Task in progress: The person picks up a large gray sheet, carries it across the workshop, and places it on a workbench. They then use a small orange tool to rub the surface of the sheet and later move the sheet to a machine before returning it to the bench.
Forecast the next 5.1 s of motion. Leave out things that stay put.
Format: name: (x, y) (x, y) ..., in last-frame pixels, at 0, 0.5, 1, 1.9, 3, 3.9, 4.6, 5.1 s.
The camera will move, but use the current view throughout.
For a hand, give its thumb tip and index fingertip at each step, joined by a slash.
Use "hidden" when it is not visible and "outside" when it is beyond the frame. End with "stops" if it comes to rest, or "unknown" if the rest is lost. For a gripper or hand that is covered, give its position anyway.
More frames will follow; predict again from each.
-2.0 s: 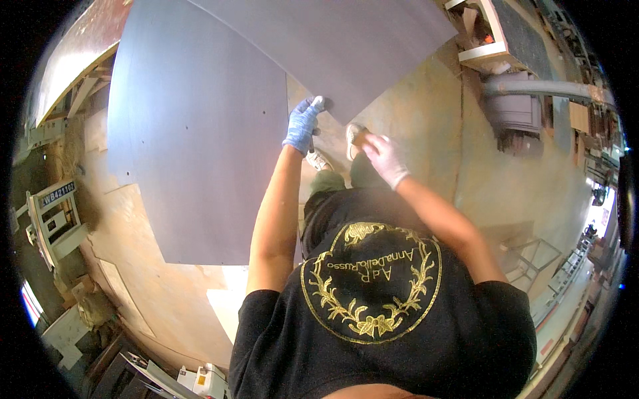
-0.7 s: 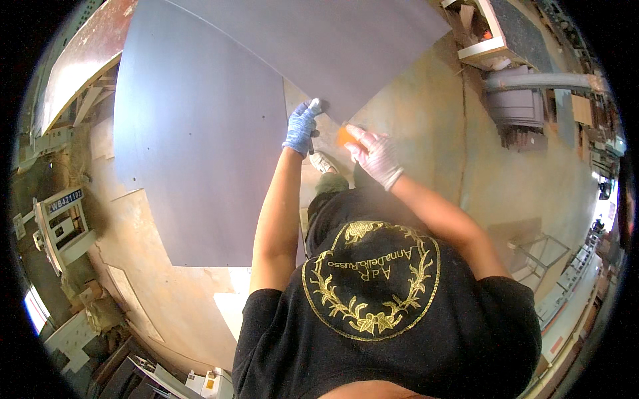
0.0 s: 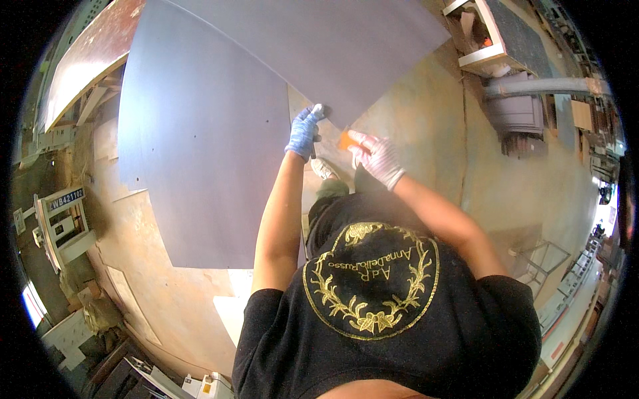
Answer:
large gray panel: (319, 38) (317, 35) (308, 27) (322, 25) (313, 19) (317, 17) (319, 15) (316, 10)
small orange scraper: (348, 141) (349, 136) (383, 130) (431, 68) (428, 80) (431, 57) (434, 58) (441, 53)
slim dark utility knife: (313, 149) (313, 148) (311, 149) (323, 157) (324, 159) (325, 155) stops
left hand: (320, 106)/(323, 111) (321, 106)/(323, 110) (319, 109)/(318, 111) (310, 120)/(315, 130) (307, 123)/(313, 131) (306, 120)/(314, 134) (309, 120)/(317, 129) (311, 118)/(319, 129)
right hand: (352, 148)/(352, 136) (355, 141)/(354, 129) (388, 135)/(387, 125) (433, 73)/(435, 64) (432, 78)/(432, 85) (434, 69)/(432, 56) (438, 69)/(436, 61) (448, 60)/(444, 58)

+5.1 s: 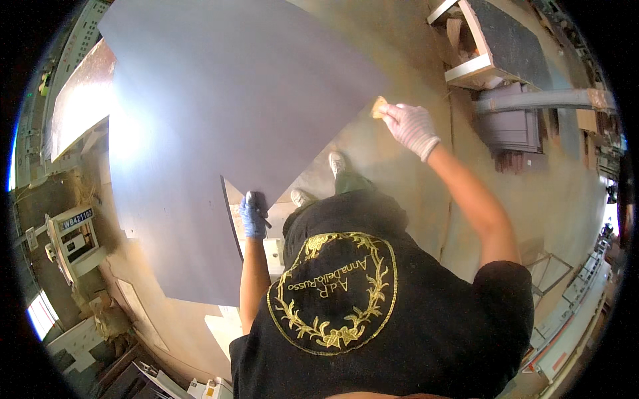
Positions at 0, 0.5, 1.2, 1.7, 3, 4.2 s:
large gray panel: (248, 78) (248, 84) (247, 82) (250, 81) (247, 78) (251, 114)
small orange scraper: (379, 108) (386, 121) (367, 126) (371, 128) (374, 140) (378, 124)
slim dark utility knife: (266, 222) (266, 229) (266, 226) (268, 227) (265, 227) (266, 248)
left hand: (250, 195)/(260, 201) (250, 197)/(260, 203) (248, 196)/(259, 201) (249, 198)/(257, 203) (247, 193)/(254, 205) (239, 216)/(247, 215)
right hand: (388, 116)/(385, 112) (390, 129)/(388, 124) (370, 138)/(371, 126) (373, 135)/(374, 128) (375, 138)/(375, 131) (386, 130)/(373, 110)

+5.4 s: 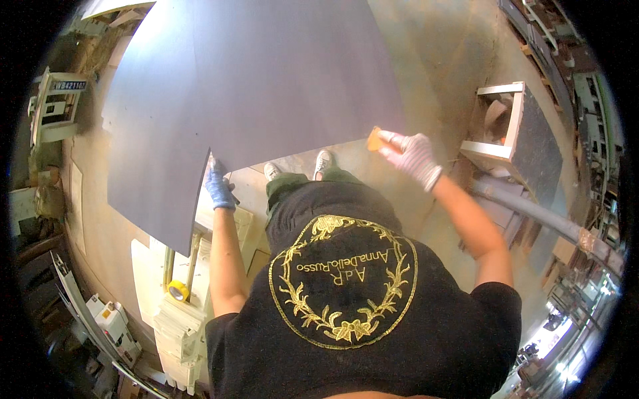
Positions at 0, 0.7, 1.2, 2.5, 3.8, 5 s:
large gray panel: (285, 65) (285, 66) (288, 67) (267, 36) (65, 61) outside
small orange scraper: (376, 140) (362, 153) (364, 154) hidden outside (376, 69)
slim dark utility knife: (233, 199) (233, 199) (233, 197) (244, 200) hidden (290, 116)
left hand: (214, 160)/(219, 160) (214, 161)/(220, 163) (212, 161)/(218, 158) (223, 161)/(231, 163) (55, 231)/(40, 228) (294, 76)/(308, 80)
right hand: (383, 151)/(381, 134) (366, 165)/(367, 154) (368, 164)/(367, 154) (395, 91)/(396, 93) unknown

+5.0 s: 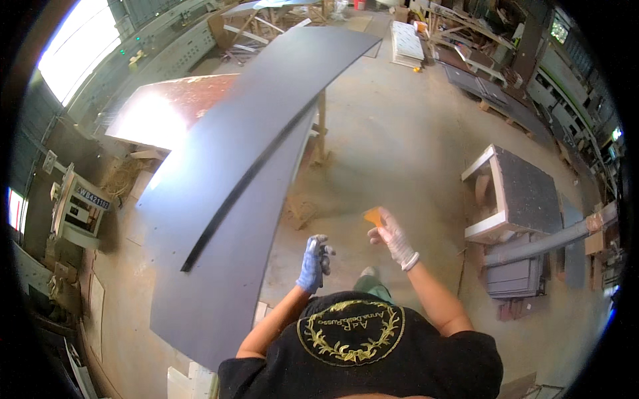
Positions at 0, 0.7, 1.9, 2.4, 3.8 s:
small orange scraper: (373, 216) (432, 151) (415, 45) (422, 36) (451, 22)
slim dark utility knife: (321, 269) hidden hidden (416, 33) (433, 11)
left hand: (318, 239)/(327, 239) (417, 162)/(422, 173) (404, 47)/(407, 47) (406, 29)/(411, 31) (431, 10)/(430, 10)
right hand: (380, 226)/(377, 212) (435, 155)/(430, 157) (415, 46)/(415, 49) (419, 34)/(419, 37) (450, 23)/(450, 24)

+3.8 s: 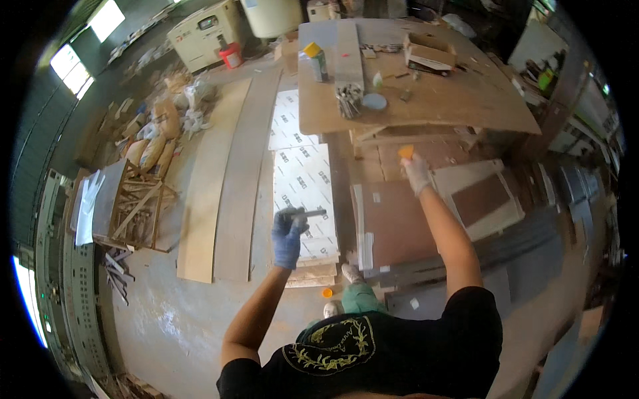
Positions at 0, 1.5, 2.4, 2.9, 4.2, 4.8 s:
large gray panel: outside outside outside outside outside (115, 397)
left hand: (300, 217)/(297, 211) (264, 313)/(257, 312) outside/(354, 397) outside outside outside
right hand: (404, 159)/(403, 159) (391, 141)/(394, 130) (256, 387)/(256, 381) outside (117, 378)/(118, 378) (87, 349)/(90, 348)

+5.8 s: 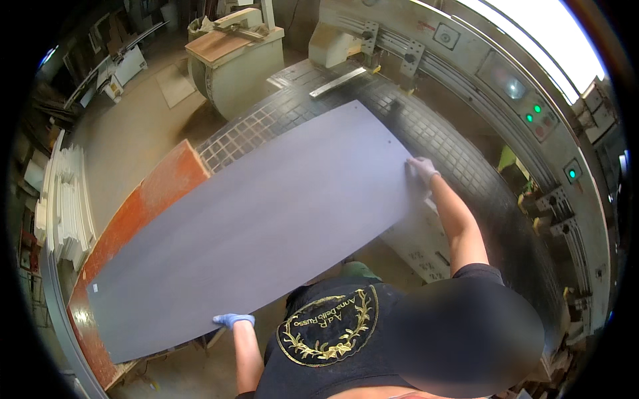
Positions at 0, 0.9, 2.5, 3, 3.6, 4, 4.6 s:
large gray panel: (265, 229) (300, 182) (307, 165) (311, 173) (244, 220) stops
left hand: (224, 305)/(222, 288) (289, 257)/(299, 255) (304, 217)/(293, 211) (309, 212)/(297, 205) (329, 325)/(323, 332) (377, 369)/(374, 370) outside
right hand: (409, 159)/(413, 160) (385, 143)/(398, 132) (488, 89)/(494, 82) (450, 60)/(451, 50) (401, 75)/(400, 68) (309, 319)/(295, 317) (244, 372)/(244, 370)

